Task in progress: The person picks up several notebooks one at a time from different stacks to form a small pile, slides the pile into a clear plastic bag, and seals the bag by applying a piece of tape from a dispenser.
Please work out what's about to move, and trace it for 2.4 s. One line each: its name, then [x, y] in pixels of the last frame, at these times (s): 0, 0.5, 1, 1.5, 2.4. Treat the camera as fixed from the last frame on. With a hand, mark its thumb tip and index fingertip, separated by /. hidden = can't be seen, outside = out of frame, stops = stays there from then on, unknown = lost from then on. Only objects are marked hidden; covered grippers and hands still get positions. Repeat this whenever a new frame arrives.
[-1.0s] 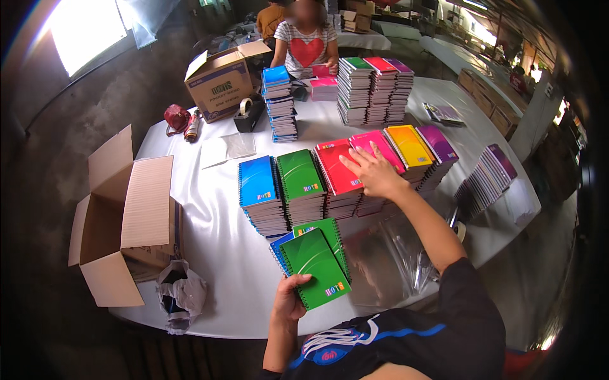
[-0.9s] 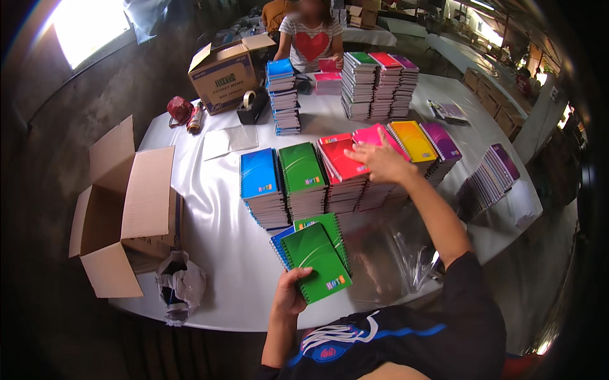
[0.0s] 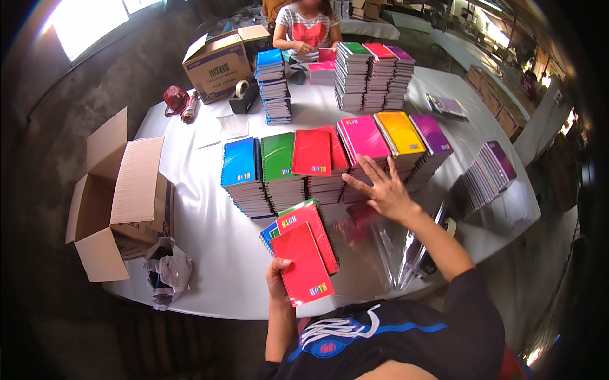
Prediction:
pile of spiral notebooks: [302, 256] [302, 268] [312, 256] [327, 253] [361, 245]
red spiral notebook: [303, 265] [305, 276] [313, 266] [328, 262] hidden
pink spiral notebook: [362, 215] [365, 215] [366, 141] [356, 136] [356, 136]
yellow spiral notebook: [401, 133] [401, 133] [401, 133] [397, 128] [379, 245]
left hand: [284, 261]/[297, 238] [288, 275]/[299, 256] [295, 267]/[308, 249] [310, 259]/[321, 246] [344, 255]/[356, 228]
right hand: [369, 190]/[346, 174] [368, 245]/[358, 226] [359, 119]/[353, 121] [411, 149]/[390, 130] [421, 193]/[410, 146]

